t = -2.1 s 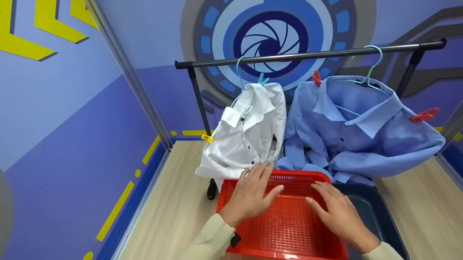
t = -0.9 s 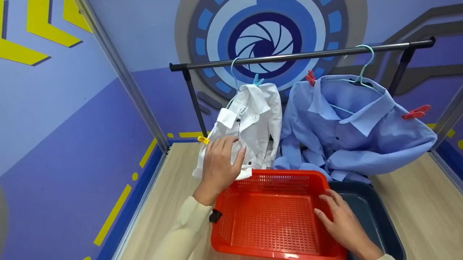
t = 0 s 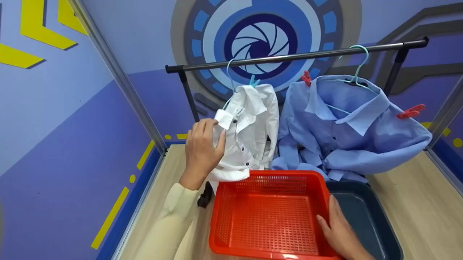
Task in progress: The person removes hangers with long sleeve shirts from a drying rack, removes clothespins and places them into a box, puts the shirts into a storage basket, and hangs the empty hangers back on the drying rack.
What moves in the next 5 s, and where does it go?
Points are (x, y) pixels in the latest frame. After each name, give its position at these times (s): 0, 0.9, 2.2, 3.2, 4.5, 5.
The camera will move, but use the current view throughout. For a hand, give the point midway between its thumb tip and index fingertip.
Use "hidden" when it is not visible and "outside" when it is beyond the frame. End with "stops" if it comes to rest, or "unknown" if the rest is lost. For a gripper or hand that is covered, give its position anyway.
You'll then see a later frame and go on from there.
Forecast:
white long sleeve shirt: (243, 131) (242, 132) (243, 130) (245, 130) (254, 142) (256, 147)
light blue hanger: (233, 87) (233, 87) (234, 84) (236, 85) (245, 110) (246, 116)
turquoise clothespin: (254, 82) (254, 82) (255, 77) (261, 77) (272, 101) (274, 106)
left hand: (224, 130) (220, 129) (212, 131) (210, 133) (217, 158) (219, 162)

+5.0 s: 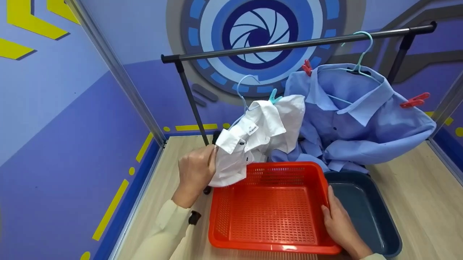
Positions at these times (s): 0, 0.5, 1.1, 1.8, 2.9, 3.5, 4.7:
white long sleeve shirt: (255, 139) (259, 143) (260, 148) (259, 152) (256, 158) (255, 159) (253, 164)
light blue hanger: (245, 107) (246, 115) (248, 125) (251, 133) (250, 141) (251, 144) (257, 153)
turquoise clothespin: (274, 97) (275, 104) (276, 115) (280, 124) (277, 132) (278, 133) (281, 142)
left hand: (218, 154) (220, 159) (223, 169) (227, 175) (228, 183) (230, 185) (237, 196)

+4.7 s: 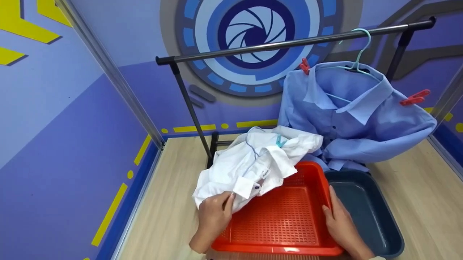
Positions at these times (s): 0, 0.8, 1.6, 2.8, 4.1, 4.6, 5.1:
white long sleeve shirt: (252, 165) (252, 166) (252, 170) (251, 174) (254, 177) stops
light blue hanger: (256, 155) (261, 160) (266, 167) (268, 176) (277, 179) stops
turquoise clothespin: (280, 142) (284, 145) (288, 149) (287, 153) (291, 158) stops
left hand: (236, 199) (241, 204) (247, 213) (251, 226) (259, 232) stops
right hand: (329, 197) (329, 197) (330, 197) (330, 197) (329, 191) (322, 177) (307, 160)

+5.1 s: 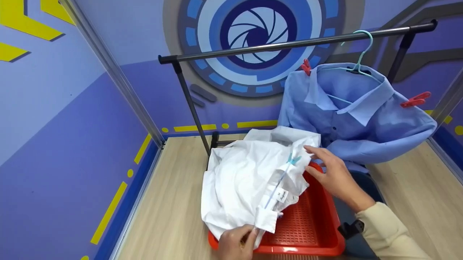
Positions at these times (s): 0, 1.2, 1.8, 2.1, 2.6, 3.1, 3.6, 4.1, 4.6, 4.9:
light blue hanger: (279, 181) (279, 180) (279, 181) (279, 181) (279, 181) (272, 181) (268, 180) stops
turquoise clothespin: (293, 159) (294, 161) (294, 161) (294, 161) (295, 162) (295, 162) (297, 162) (304, 157) (311, 158) (315, 158)
right hand: (308, 161) (296, 162) (300, 164) (301, 164) (303, 165) (304, 167) (308, 167) (313, 163) (317, 165) (322, 165)

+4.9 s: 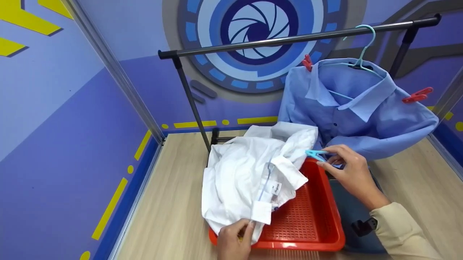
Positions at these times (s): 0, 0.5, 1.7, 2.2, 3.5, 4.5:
light blue hanger: (268, 177) (268, 177) (268, 177) (268, 176) (270, 177) (278, 180)
turquoise clothespin: (316, 155) (321, 156) (337, 171) (343, 184) (342, 201) (342, 201)
right hand: (322, 161) (328, 162) (343, 173) (347, 186) (348, 191) (322, 171)

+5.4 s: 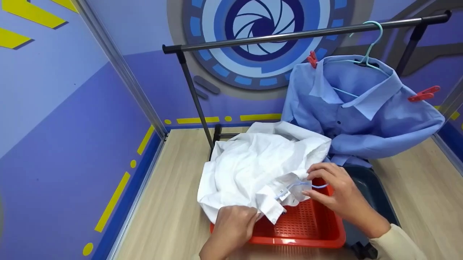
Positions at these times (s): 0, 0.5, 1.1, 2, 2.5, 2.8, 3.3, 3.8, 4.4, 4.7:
light blue hanger: (297, 185) (299, 188) (303, 182) (308, 178) (309, 177) (309, 177) (310, 178) (308, 177) (304, 178) (296, 183)
yellow clothespin: hidden hidden (245, 210) (247, 194) (249, 190) stops
left hand: (257, 221) (258, 219) (264, 199) (251, 192) (243, 198) (243, 197) (245, 200) stops
right hand: (307, 188) (307, 192) (315, 187) (321, 184) (323, 184) (322, 183) (323, 184) (324, 177) (303, 182) (288, 186)

